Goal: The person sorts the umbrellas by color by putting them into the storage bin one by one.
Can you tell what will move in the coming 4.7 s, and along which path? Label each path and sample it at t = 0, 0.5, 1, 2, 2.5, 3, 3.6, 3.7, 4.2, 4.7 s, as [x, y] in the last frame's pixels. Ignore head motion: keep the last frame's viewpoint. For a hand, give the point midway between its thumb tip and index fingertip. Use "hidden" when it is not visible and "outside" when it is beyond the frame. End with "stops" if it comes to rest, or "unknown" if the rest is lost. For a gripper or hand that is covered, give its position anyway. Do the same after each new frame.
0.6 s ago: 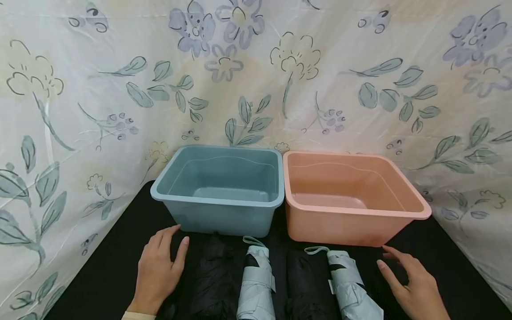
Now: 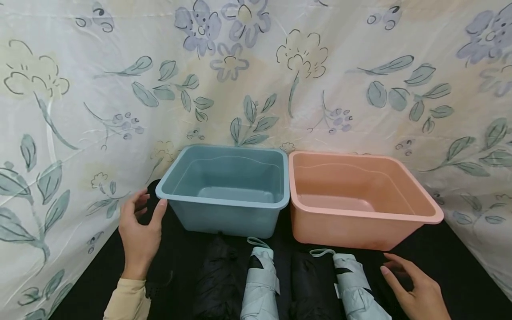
light blue folded umbrella: [357, 290] [357, 290] [357, 290] [353, 287] [367, 280] [357, 268] [268, 188] [255, 180] [218, 164] [200, 173]
left hand: [156, 196] [168, 184] stops
right hand: [387, 262] [382, 263] [358, 276] [346, 280] [362, 264] [354, 256] [263, 171] [249, 163] [212, 146] [196, 156]

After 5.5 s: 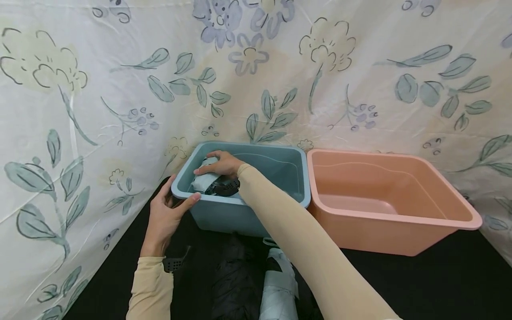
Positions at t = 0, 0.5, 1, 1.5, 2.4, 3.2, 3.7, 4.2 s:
light blue folded umbrella: [206, 176] [208, 186] [216, 188] stops
right hand: [201, 163] [205, 169] [205, 170] [205, 169] [221, 157] [302, 210] [353, 250] [351, 271]

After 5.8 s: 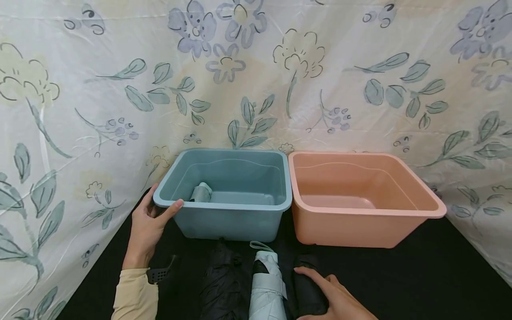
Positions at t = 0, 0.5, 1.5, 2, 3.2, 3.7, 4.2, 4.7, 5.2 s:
black folded umbrella: [310, 291] [314, 286] [339, 268] [350, 225] [315, 178] [311, 185] [310, 186] [311, 188] [310, 190]
right hand: [298, 291] [303, 284] [333, 258] [343, 215] [304, 169] [299, 178] [299, 183] stops

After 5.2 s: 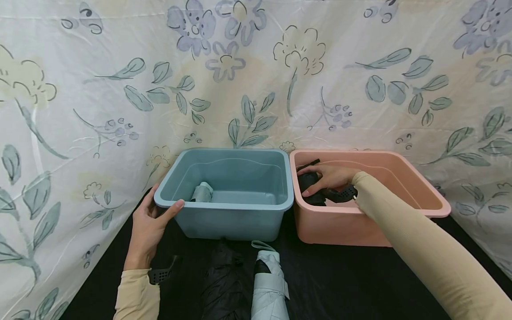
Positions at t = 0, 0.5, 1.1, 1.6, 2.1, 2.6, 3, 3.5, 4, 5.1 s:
right hand: [302, 184] [302, 184] [302, 179] [310, 173] [319, 174] [336, 188] [330, 220] [306, 251] [281, 274] [263, 288]

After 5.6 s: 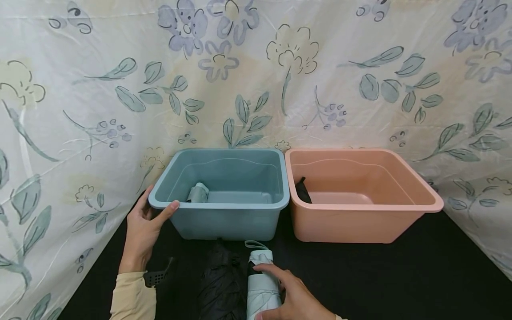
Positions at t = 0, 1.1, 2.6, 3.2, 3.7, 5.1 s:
light blue folded umbrella: [263, 287] [262, 285] [265, 263] [243, 199] [225, 173] [203, 178]
right hand: [256, 289] [256, 285] [254, 251] [232, 189] [214, 161] [195, 169]

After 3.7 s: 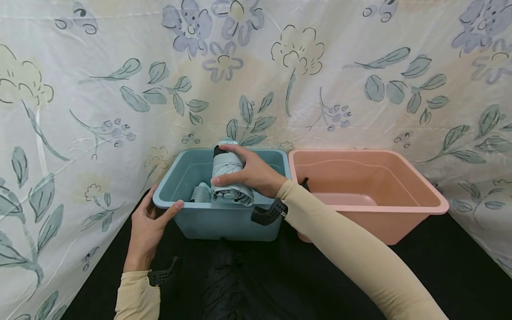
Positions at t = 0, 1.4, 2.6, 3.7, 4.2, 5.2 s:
light blue folded umbrella: [229, 174] [207, 178] [211, 185] [217, 194] stops
right hand: [218, 162] [198, 170] [203, 183] [199, 171] [203, 166] [237, 256]

